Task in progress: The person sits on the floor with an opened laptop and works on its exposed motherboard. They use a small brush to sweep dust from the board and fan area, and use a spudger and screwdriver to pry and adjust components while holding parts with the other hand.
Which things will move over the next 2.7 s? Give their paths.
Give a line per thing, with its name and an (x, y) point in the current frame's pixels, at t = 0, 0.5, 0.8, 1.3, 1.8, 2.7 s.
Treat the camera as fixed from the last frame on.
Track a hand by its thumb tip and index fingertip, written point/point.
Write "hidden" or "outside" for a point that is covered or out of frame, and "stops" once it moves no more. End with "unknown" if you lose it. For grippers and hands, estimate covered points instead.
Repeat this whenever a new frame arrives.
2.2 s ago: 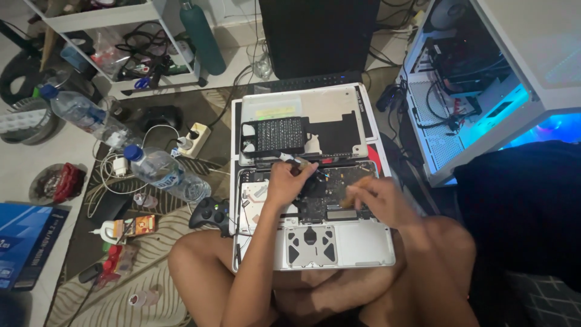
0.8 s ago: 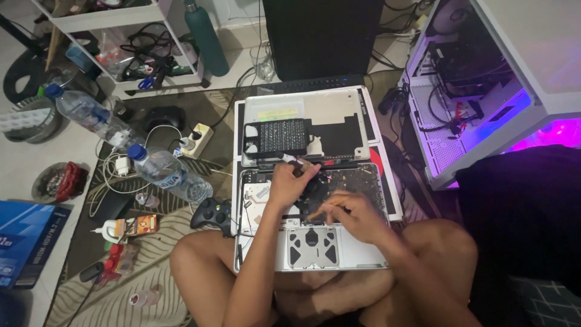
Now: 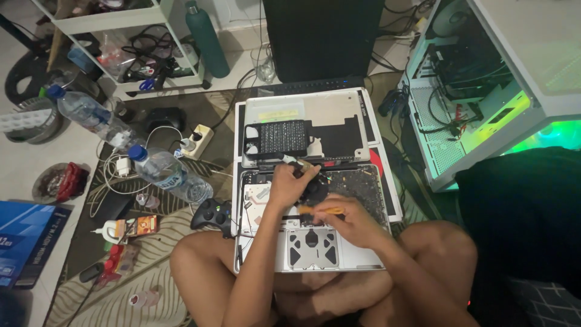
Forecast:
small orange-handled brush: (321, 211) (325, 211) (332, 203) (341, 196) (350, 188) (358, 188)
right hand: (318, 215)/(312, 215) (326, 210)/(319, 212) (330, 206)/(326, 211) (336, 202)/(338, 211) (341, 193)/(342, 202) (350, 183)/(349, 195)

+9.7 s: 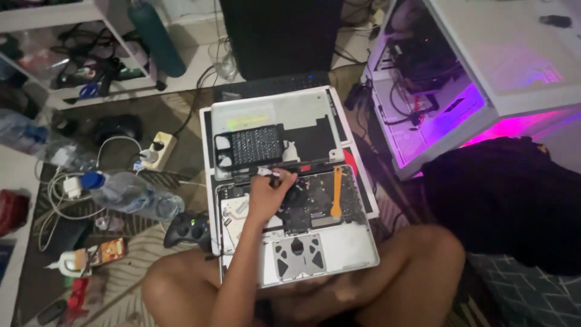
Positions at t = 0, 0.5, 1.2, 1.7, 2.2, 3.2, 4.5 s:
small orange-handled brush: (337, 193) (337, 193) (333, 187) (334, 185) (325, 191) (322, 197) (335, 195)
left hand: (293, 174)/(291, 184) (290, 179)/(283, 194) (289, 180)/(285, 192) (290, 179)/(287, 188) (289, 178)/(288, 183) (291, 182)/(287, 188) (286, 182)/(283, 191)

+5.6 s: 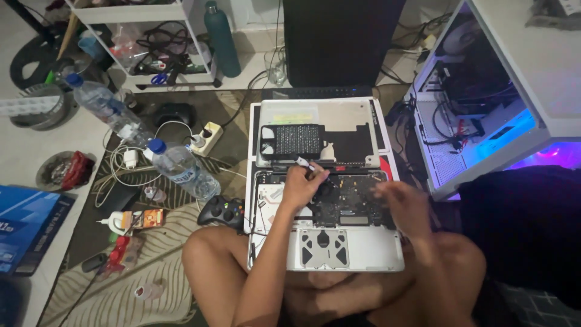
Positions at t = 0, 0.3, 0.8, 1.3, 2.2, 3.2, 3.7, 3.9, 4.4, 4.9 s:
small orange-handled brush: (385, 190) (394, 198) (388, 197) (377, 196) (375, 192) (385, 197) (359, 193) (404, 194) (397, 189) (372, 181)
left hand: (323, 177)/(316, 189) (321, 178)/(315, 188) (321, 177)/(314, 189) (326, 177)/(321, 188) (329, 176)/(322, 188) (323, 167)/(317, 182) (318, 169)/(307, 184) (318, 167)/(302, 185) (323, 172)/(317, 182) (326, 172)/(322, 181)
right hand: (377, 191)/(377, 192) (383, 202)/(385, 209) (378, 192)/(379, 197) (366, 193)/(366, 198) (361, 192)/(366, 197) (377, 199)/(384, 214) (346, 195)/(350, 213) (377, 192)/(384, 194) (379, 190)/(381, 202) (366, 197)/(374, 184)

